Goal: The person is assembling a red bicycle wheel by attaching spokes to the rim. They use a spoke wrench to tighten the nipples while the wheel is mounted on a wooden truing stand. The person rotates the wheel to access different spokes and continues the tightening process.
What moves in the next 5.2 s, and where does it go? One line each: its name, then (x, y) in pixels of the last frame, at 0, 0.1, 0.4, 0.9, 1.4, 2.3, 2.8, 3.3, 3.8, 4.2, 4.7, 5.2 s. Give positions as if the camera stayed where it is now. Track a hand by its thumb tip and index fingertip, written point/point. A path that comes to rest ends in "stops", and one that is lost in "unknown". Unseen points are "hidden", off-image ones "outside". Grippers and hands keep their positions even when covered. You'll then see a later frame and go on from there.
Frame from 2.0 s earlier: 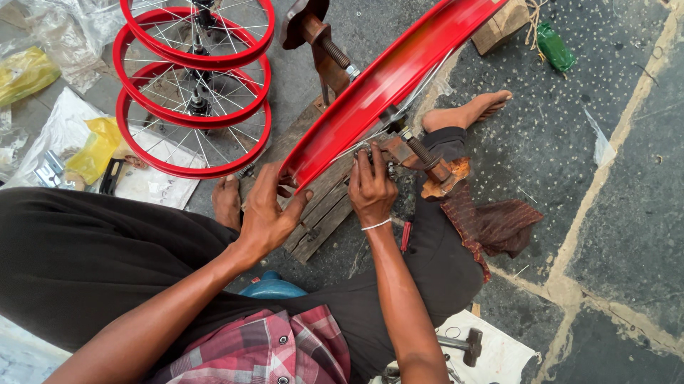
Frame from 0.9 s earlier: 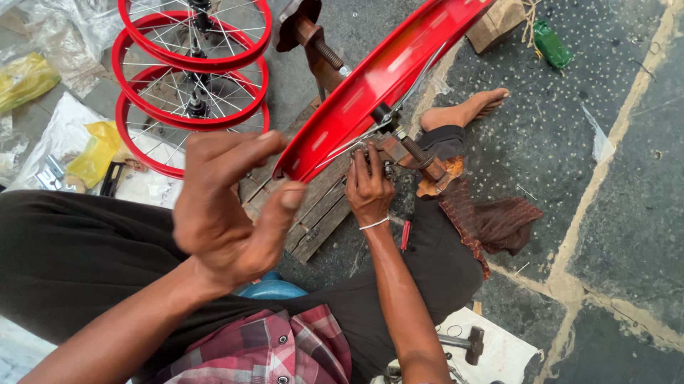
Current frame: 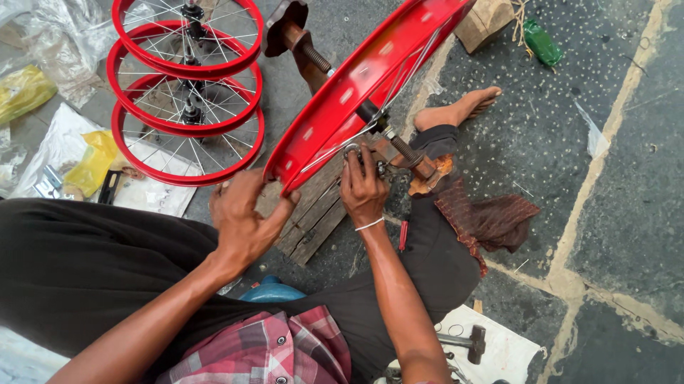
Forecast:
red spoked bicycle wheel: (366, 94) (366, 96) (364, 96) (373, 108) (378, 106) (380, 107) (378, 111) (384, 106) (377, 104) (374, 88) stops
small metal spoke wrench: (352, 150) (354, 150) (341, 171) hidden hidden hidden hidden hidden (424, 143) (341, 216) (342, 218) hidden
left hand: (297, 193)/(278, 176) (292, 195)/(272, 176) (243, 183)/(241, 163) (295, 161)/(289, 168) (315, 158)/(311, 144) (309, 167)/(309, 150) (323, 163)/(313, 141) (321, 159)/(308, 142) (309, 142)/(312, 120) (219, 127)/(242, 136) (235, 137)/(250, 144) (238, 139)/(254, 147)
right hand: (349, 163)/(353, 151) (350, 163)/(353, 150) (334, 185)/(339, 171) (316, 167)/(324, 149) (321, 140)/(338, 138) (356, 172)/(341, 129) (336, 179)/(339, 165) (373, 137)/(369, 126) (423, 160)/(426, 152) (339, 225)/(343, 222) (338, 220)/(342, 215) (360, 154)/(356, 139)

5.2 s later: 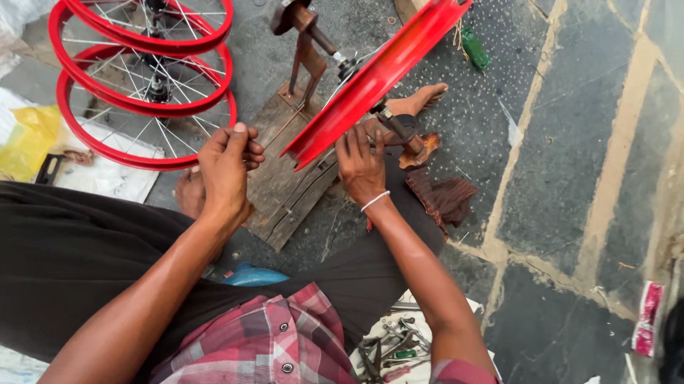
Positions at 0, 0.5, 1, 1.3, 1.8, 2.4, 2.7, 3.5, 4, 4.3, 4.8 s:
left hand: (239, 127)/(252, 137) (237, 133)/(251, 143) (248, 146)/(257, 155) (247, 149)/(256, 158) (247, 156)/(256, 166) (298, 177)/(284, 144) (303, 173)/(292, 146) (359, 137)/(342, 75) (304, 181)/(275, 139) (307, 178)/(279, 136) (312, 168)/(295, 147)

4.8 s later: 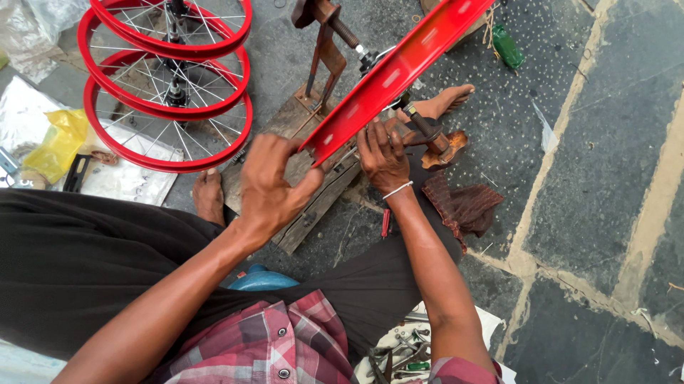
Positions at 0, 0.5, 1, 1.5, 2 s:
left hand: (320, 162)/(303, 140) (352, 138)/(332, 92) (357, 145)/(331, 85) (353, 148)/(326, 91) (321, 177)/(298, 141)

